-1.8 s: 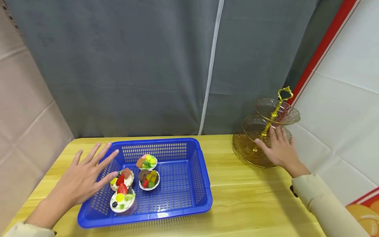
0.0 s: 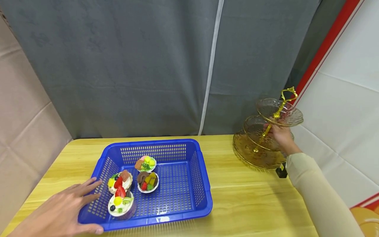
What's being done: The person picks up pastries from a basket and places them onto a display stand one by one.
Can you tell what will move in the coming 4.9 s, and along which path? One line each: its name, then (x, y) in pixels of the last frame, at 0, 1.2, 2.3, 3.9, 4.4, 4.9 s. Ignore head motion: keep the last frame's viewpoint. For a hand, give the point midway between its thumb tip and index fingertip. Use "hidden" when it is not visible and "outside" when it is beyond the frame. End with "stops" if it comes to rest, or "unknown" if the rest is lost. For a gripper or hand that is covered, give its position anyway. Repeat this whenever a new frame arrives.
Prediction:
three-tier glass and gold display stand: (266, 133) (256, 137) (240, 143) (233, 145) stops
right hand: (271, 120) (260, 125) (243, 130) (234, 142) (231, 149) (198, 163)

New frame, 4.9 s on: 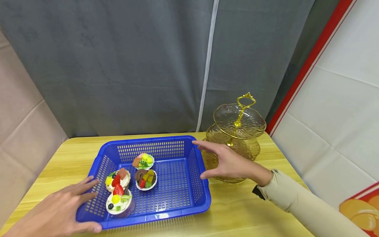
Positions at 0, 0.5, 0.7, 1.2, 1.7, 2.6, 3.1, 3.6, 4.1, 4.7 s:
chocolate cupcake with fruit topping: (146, 179) (146, 179) (146, 179) (146, 179) (146, 179) (145, 178) (142, 181) (141, 182) (140, 180) (155, 173)
right hand: (196, 160) (174, 164) (165, 166) (149, 168) (139, 175) (139, 183) (140, 185) (139, 185) (137, 183) (151, 175)

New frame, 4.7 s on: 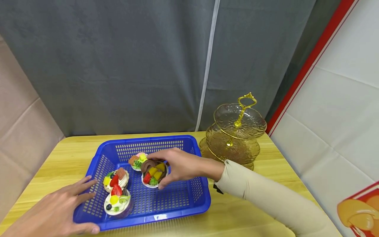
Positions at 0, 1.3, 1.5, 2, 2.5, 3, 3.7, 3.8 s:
chocolate cupcake with fruit topping: (154, 173) (244, 123) (253, 122) (258, 122) (260, 121) (257, 120) (257, 118) hidden
right hand: (150, 175) (246, 122) (254, 122) (261, 120) (262, 119) (260, 119) (260, 116) unknown

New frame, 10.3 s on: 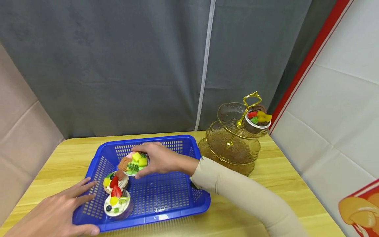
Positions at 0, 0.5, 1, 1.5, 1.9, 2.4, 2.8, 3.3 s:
cupcake with yellow fruit, green leaves and wafer: (134, 163) (147, 156) (168, 152) (191, 141) (212, 128) (231, 113) (236, 113) hidden
right hand: (131, 166) (144, 159) (166, 154) (190, 142) (212, 128) (231, 114) (236, 114) unknown

